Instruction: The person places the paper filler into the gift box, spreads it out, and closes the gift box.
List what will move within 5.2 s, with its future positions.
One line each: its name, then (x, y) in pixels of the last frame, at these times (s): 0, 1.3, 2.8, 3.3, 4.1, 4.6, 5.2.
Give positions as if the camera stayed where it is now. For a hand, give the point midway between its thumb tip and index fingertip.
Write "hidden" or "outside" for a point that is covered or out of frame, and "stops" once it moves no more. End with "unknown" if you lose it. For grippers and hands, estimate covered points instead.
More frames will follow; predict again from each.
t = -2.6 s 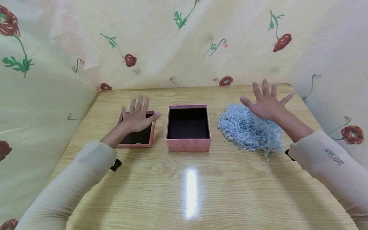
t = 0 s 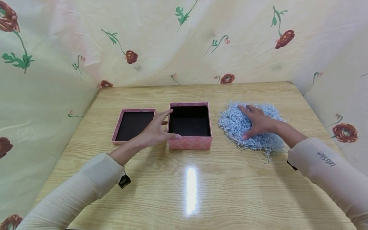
light blue shredded paper filler: (251, 128) (252, 130) (265, 109) (272, 95) (265, 84) (247, 81) (225, 85)
right hand: (246, 121) (249, 122) (268, 95) (275, 81) (267, 70) (249, 68) (227, 73)

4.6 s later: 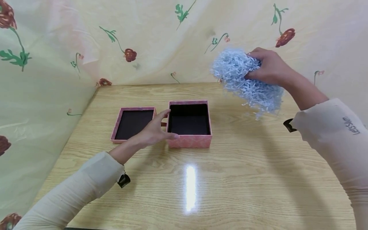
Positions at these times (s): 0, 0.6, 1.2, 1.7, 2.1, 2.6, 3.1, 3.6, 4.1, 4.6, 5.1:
light blue shredded paper filler: (247, 80) (225, 84) (209, 91) (192, 99) (189, 105) (185, 111) (184, 112) (185, 119) (185, 121) stops
right hand: (250, 67) (227, 73) (212, 80) (196, 90) (195, 99) (187, 108) (185, 114) (190, 124) (187, 126) (185, 122) (185, 109)

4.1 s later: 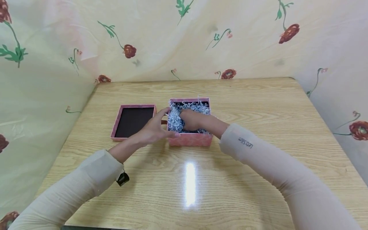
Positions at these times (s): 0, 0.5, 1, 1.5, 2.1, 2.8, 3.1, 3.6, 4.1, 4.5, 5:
right hand: (188, 125) (186, 121) (187, 107) (183, 119) (182, 124) (185, 113) (188, 115) (184, 124) (184, 120) (191, 106) (195, 100)

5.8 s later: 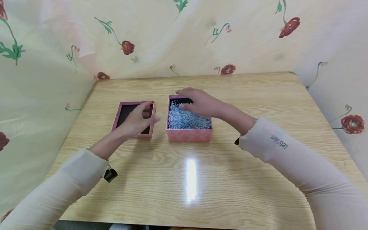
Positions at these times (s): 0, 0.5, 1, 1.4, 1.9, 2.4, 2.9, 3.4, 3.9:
pink gift box lid with bow: (134, 119) (134, 119) (134, 119) (134, 119) (134, 119) (135, 119) (134, 119) (132, 118) (130, 111)
left hand: (161, 109) (133, 107) (120, 113) (122, 115) (126, 119) (126, 119) (126, 118) (125, 119) (121, 114)
right hand: (183, 99) (163, 104) (145, 118) (145, 124) (152, 123) (150, 127) (149, 128) (148, 127) (143, 120)

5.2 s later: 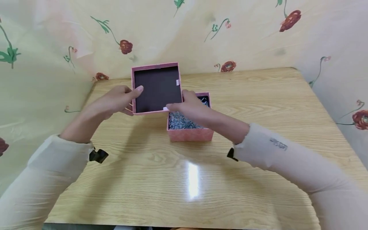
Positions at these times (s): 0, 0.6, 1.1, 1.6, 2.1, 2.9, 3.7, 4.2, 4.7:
pink gift box lid with bow: (157, 89) (187, 85) (190, 81) (188, 78) (189, 81) (191, 90) (189, 97) (189, 106) (189, 112)
left hand: (145, 92) (174, 93) (177, 89) (166, 81) (166, 84) (170, 92) (169, 106) (169, 115) (173, 120)
right hand: (173, 102) (212, 98) (217, 92) (224, 79) (219, 79) (220, 88) (222, 95) (220, 105) (220, 112)

